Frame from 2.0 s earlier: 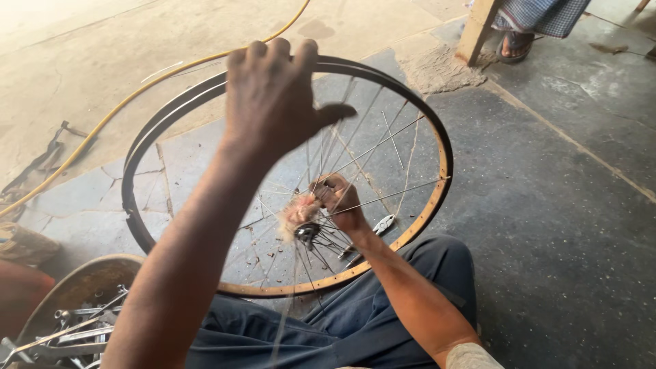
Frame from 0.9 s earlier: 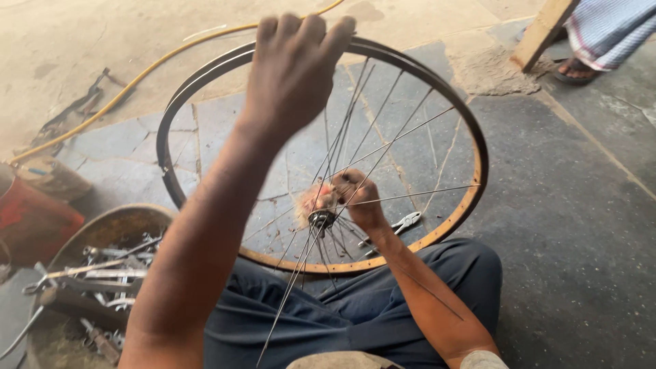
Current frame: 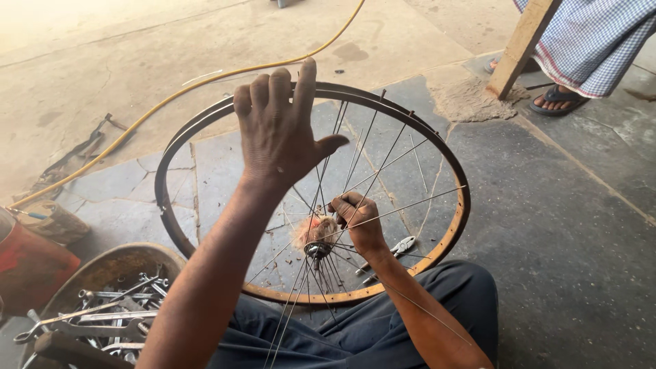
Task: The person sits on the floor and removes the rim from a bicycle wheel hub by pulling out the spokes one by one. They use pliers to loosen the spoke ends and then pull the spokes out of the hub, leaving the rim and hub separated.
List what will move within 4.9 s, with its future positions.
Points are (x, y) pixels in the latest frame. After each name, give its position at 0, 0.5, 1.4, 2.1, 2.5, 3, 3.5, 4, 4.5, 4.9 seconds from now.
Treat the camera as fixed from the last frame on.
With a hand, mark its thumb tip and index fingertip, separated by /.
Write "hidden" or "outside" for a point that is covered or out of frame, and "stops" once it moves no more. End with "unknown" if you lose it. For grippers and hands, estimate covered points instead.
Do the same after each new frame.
metal bicycle wheel rim: (313, 194) (309, 196) (305, 200) (286, 165) (300, 194) (314, 195) (325, 194) (327, 200) (317, 194) (313, 207)
wheel hub with spokes: (317, 237) (312, 235) (331, 207) (348, 124) (303, 173) (292, 201) (293, 227) (296, 234) (293, 234) (304, 234)
ring-shaped spoke wrench: hidden hidden hidden hidden hidden hidden (362, 236) (407, 215) hidden hidden
left hand: (347, 145)/(308, 62) (323, 120)/(322, 75) (339, 149)/(303, 94) (291, 86)/(243, 92) (280, 196)/(252, 197) (329, 263)/(314, 247) (338, 264)/(326, 253) (335, 279)/(328, 267) (339, 273)/(327, 259) (342, 289)/(339, 278)
right hand: (334, 200)/(331, 210) (333, 199)/(329, 208) (350, 177)/(348, 183) (363, 107)/(358, 107) (307, 171)/(304, 163) (323, 202)/(324, 198) (357, 210)/(351, 216) (424, 189)/(400, 193) (428, 185)/(417, 193) (402, 213)/(418, 219)

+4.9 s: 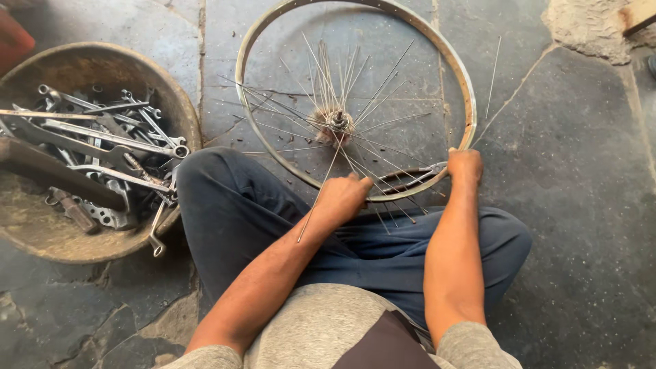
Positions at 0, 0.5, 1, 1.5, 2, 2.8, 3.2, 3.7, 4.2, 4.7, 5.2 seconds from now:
metal bicycle wheel rim: (356, 96) (350, 92) (314, 78) (304, 76) (304, 76) (307, 74) (307, 75) (317, 69) stops
wheel hub with spokes: (334, 125) (328, 109) (316, 76) (314, 77) (316, 77) (320, 81) (320, 84) (324, 87) (320, 89) (318, 88) (315, 92)
ring-shaped spoke wrench: hidden hidden (441, 177) (384, 175) (381, 182) (385, 186) (388, 187) (398, 178) (398, 175) (398, 181) (391, 187)
left hand: (361, 200)/(362, 188) (371, 188)/(372, 155) (360, 162)/(359, 153) (357, 154)/(357, 143) (355, 157)/(354, 145) (352, 153)/(357, 144) (352, 154)/(356, 146) (366, 173)/(366, 149) (388, 185)/(388, 179) (389, 179)/(394, 175) (377, 190)/(391, 186)
right hand: (448, 142)/(460, 153) (466, 119)/(459, 124) (441, 171)/(438, 159) (387, 174)/(385, 162) (386, 181)/(382, 171) (389, 186)/(389, 178) (389, 188)/(386, 180) (398, 182)/(408, 162) (400, 179)/(412, 162) (407, 173)/(398, 195) (381, 194)/(394, 204)

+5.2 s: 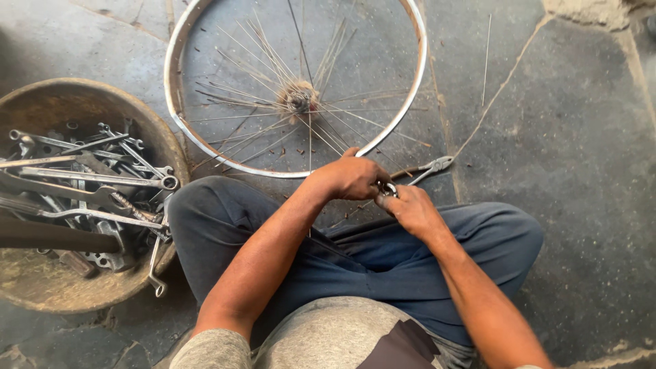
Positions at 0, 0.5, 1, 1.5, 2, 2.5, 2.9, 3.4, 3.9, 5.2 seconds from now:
metal bicycle wheel rim: (296, 74) (293, 72) (294, 73) (293, 71) (284, 84) (285, 75) stops
ring-shaped spoke wrench: (388, 190) (394, 193) (394, 198) (386, 193) (425, 177) (398, 174) (401, 179) (407, 181) (398, 184) (404, 181)
left hand: (374, 196)/(388, 189) (385, 191)/(391, 187) (384, 192)/(394, 189) (375, 185)/(378, 183) (370, 185)/(371, 184) (366, 175)/(366, 166) stops
right hand: (379, 198)/(393, 206) (386, 199)/(398, 196) (408, 184)/(392, 210) (380, 202)/(390, 205) (427, 178)/(419, 178) (402, 181)/(396, 170) (401, 185)/(398, 176) (411, 187)/(404, 176) (398, 182)/(393, 172) (408, 183)/(401, 168)

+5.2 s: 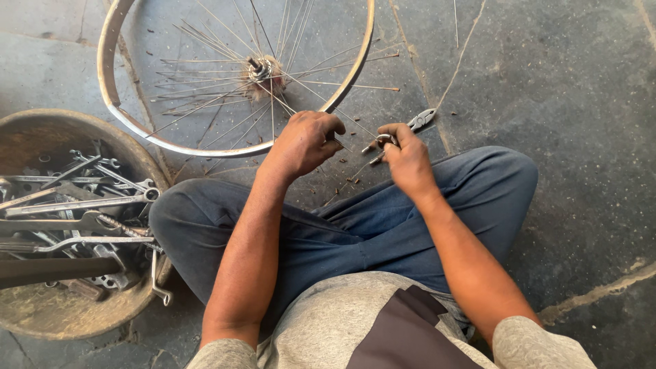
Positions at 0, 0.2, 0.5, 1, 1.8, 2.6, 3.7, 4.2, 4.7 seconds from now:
metal bicycle wheel rim: (236, 53) (237, 53) (239, 50) (236, 45) (234, 48) (231, 53) (229, 69) stops
ring-shaped spoke wrench: (385, 142) (384, 145) (385, 139) (381, 141) (377, 159) (376, 158) (380, 142) (381, 151) (382, 155)
left hand: (342, 146)/(339, 133) (341, 146)/(340, 132) (350, 137)/(350, 120) (374, 143)/(372, 140) (372, 162)/(372, 158) (362, 152)/(375, 144) (350, 158)/(355, 150) (360, 159)/(355, 146) (358, 159)/(356, 139)
right hand: (390, 144)/(381, 130) (384, 144)/(381, 133) (385, 143)/(389, 128) (401, 135)/(389, 136) (373, 167)/(384, 160) (371, 164)/(376, 164) (380, 145)/(374, 151) (379, 156)/(375, 164) (382, 158)/(380, 169)

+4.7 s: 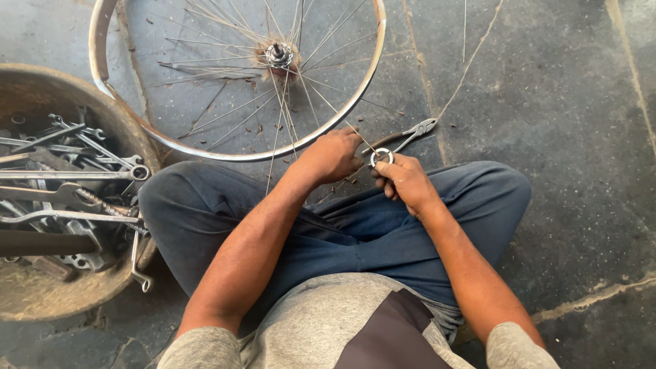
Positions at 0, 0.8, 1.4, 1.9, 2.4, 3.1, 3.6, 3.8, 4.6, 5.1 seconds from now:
metal bicycle wheel rim: (238, 52) (238, 49) (243, 45) (240, 40) (241, 39) (235, 59) (241, 49) (242, 49) (239, 58) (240, 58)
wheel hub with spokes: (279, 58) (276, 60) (269, 61) (266, 60) (269, 60) (286, 54) (287, 51) (290, 50) stops
ring-shaped spoke wrench: (381, 159) (386, 155) (377, 160) (384, 150) (373, 154) (405, 115) (394, 119) (364, 124) hidden hidden
left hand: (358, 160)/(358, 139) (376, 161)/(375, 154) (365, 160)/(377, 147) (373, 148)/(378, 143) (367, 149)/(375, 139) (342, 125)/(346, 108) (365, 142)/(366, 126) (368, 130)/(364, 120) (363, 125)/(359, 125) (366, 134)/(369, 138)
right hand: (381, 162)/(378, 173) (383, 161)/(389, 162) (370, 166)/(380, 169) (379, 154)/(383, 168) (375, 150)/(374, 165) (402, 121)/(406, 127) (398, 122)/(391, 117) (375, 120)/(361, 118) (368, 121)/(364, 121) (369, 122)/(369, 120)

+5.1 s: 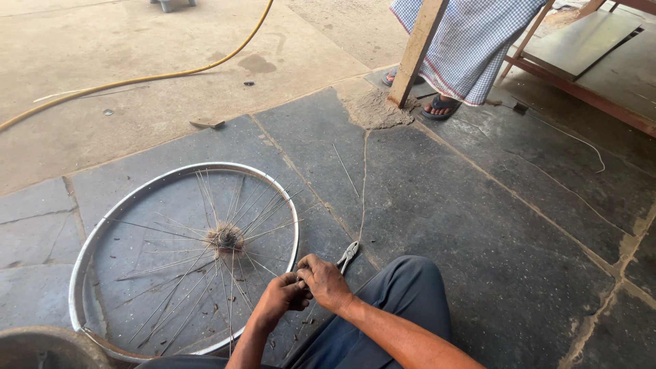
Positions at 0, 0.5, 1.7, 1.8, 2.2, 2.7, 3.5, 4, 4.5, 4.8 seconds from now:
metal bicycle wheel rim: (184, 260) (185, 260) (193, 258) (194, 255) (196, 244) (196, 249) (198, 248) (197, 248) (192, 246) (191, 246)
ring-shaped spoke wrench: hidden hidden (336, 247) (336, 248) (334, 253) (320, 263) (317, 264) (320, 262) (316, 259) (315, 269)
left hand: (304, 278)/(309, 281) (305, 280)/(307, 285) (309, 256)/(312, 259) (305, 252)/(310, 252) (272, 252)/(292, 247) (269, 254)/(292, 251) (267, 256)/(291, 253) (266, 256)/(290, 253) (315, 267)/(310, 257) (312, 273)/(309, 267)
right hand: (300, 268)/(301, 267) (296, 277)/(302, 271) (334, 238)/(333, 238) (333, 239)/(332, 238) (329, 244)/(325, 242) (317, 254)/(314, 254) (315, 256)/(314, 255) (319, 257)/(317, 254) (315, 258)/(317, 249) (316, 253)/(310, 282)

